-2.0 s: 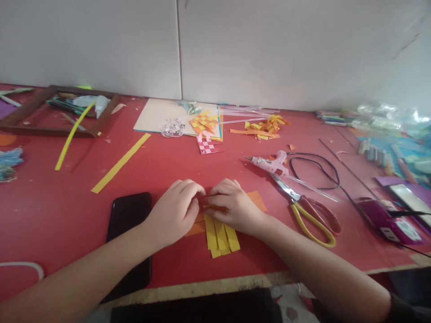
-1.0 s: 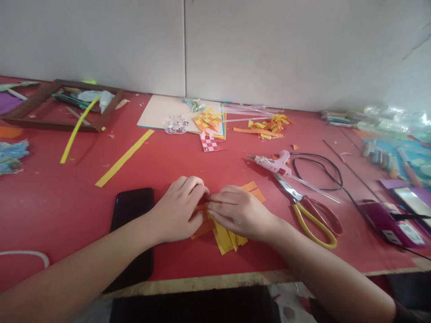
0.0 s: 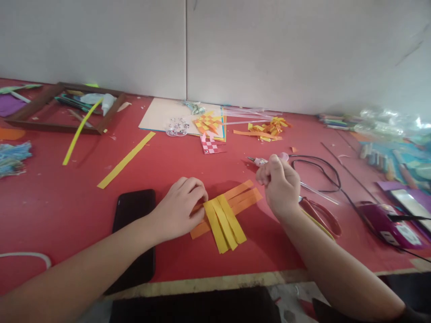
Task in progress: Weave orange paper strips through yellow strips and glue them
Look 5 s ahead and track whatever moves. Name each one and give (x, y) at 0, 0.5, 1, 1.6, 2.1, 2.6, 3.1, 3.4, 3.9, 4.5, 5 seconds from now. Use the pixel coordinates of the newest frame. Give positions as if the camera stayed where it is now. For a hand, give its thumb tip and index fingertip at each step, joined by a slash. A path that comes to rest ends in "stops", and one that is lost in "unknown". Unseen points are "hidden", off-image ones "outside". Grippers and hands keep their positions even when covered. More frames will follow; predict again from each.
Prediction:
yellow and orange paper weave: (222, 215) (218, 214) (217, 195) (212, 215) (213, 212) (212, 210) (210, 211) (208, 213) (208, 213) (209, 210) (209, 208)
left hand: (200, 206)/(205, 204) (204, 206)/(208, 201) (203, 204)/(211, 205) (206, 199)/(201, 181) (205, 195)/(202, 194) (203, 194)/(197, 194) (200, 195)/(199, 193) (203, 219)/(202, 200) (201, 210)/(203, 201) (200, 193)/(201, 189) (199, 186)/(197, 183)

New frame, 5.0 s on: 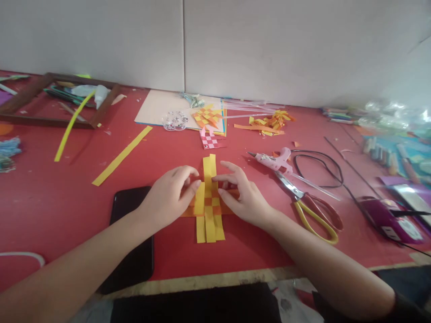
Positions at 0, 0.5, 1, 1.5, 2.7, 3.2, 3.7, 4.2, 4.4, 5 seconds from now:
pink hot glue gun: (275, 161) (275, 161) (275, 161) (275, 161) (281, 170) (246, 189) (243, 205) (242, 210) (243, 209) (248, 206)
left hand: (198, 182)/(197, 180) (193, 187)/(198, 169) (203, 195)/(203, 196) (208, 207)/(209, 195) (204, 202)/(202, 203) (214, 215)/(204, 208) (211, 212)/(204, 207) stops
right hand: (223, 192)/(220, 164) (220, 194)/(219, 167) (226, 204)/(208, 203) (219, 192)/(213, 189) (279, 172)/(268, 168) (249, 190)/(250, 193) (249, 200)/(244, 199) (256, 196)/(249, 200) (259, 198)/(253, 201) (257, 196)/(256, 200)

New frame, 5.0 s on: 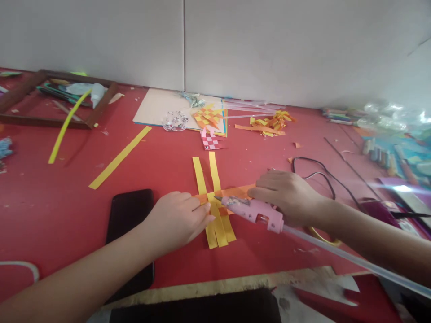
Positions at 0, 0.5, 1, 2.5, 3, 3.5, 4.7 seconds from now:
yellow and orange paper weave: (214, 205) (216, 204) (215, 204) (217, 204) (217, 204) (222, 216) (216, 204)
pink hot glue gun: (253, 211) (267, 175) (276, 155) stops
left hand: (212, 217)/(206, 209) (210, 216)/(206, 210) (209, 215)/(206, 210) (206, 214)/(203, 211) (210, 210)/(210, 198) (232, 189)/(229, 179) (203, 196)/(200, 192)
right hand: (260, 199)/(259, 203) (289, 167)/(266, 169) unknown

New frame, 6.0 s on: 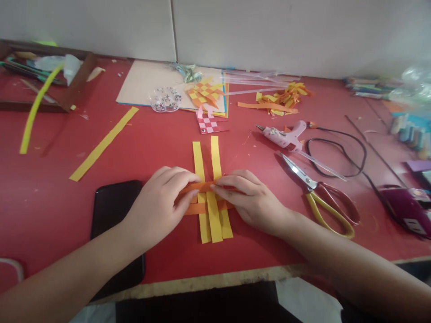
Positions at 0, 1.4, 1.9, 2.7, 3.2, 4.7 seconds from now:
left hand: (195, 190)/(198, 184) (201, 200)/(208, 192) (213, 215)/(217, 197) (213, 216)/(215, 198) (212, 214)/(215, 197) (210, 218)/(216, 197)
right hand: (231, 192)/(211, 190) (236, 194)/(216, 189) (236, 193)/(217, 188) (236, 193)/(217, 188) (236, 194)/(219, 189) (225, 199)/(212, 191)

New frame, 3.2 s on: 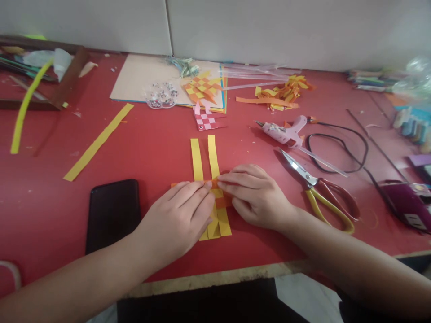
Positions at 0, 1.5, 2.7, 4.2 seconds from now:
right hand: (235, 192)/(218, 187) (224, 197)/(211, 189) (228, 171)/(231, 177) (242, 161)/(242, 163)

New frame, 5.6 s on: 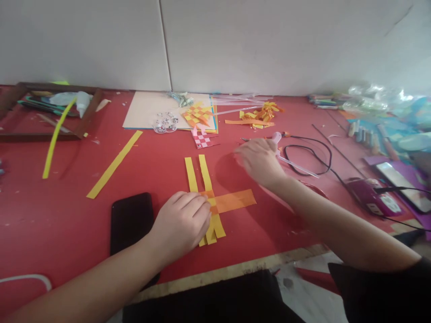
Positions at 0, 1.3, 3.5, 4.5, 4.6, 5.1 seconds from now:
pink hot glue gun: (272, 143) hidden (220, 175) (230, 179) (230, 179) (244, 169)
left hand: (210, 213)/(212, 207) (204, 211)/(202, 203) (188, 192)/(193, 192) stops

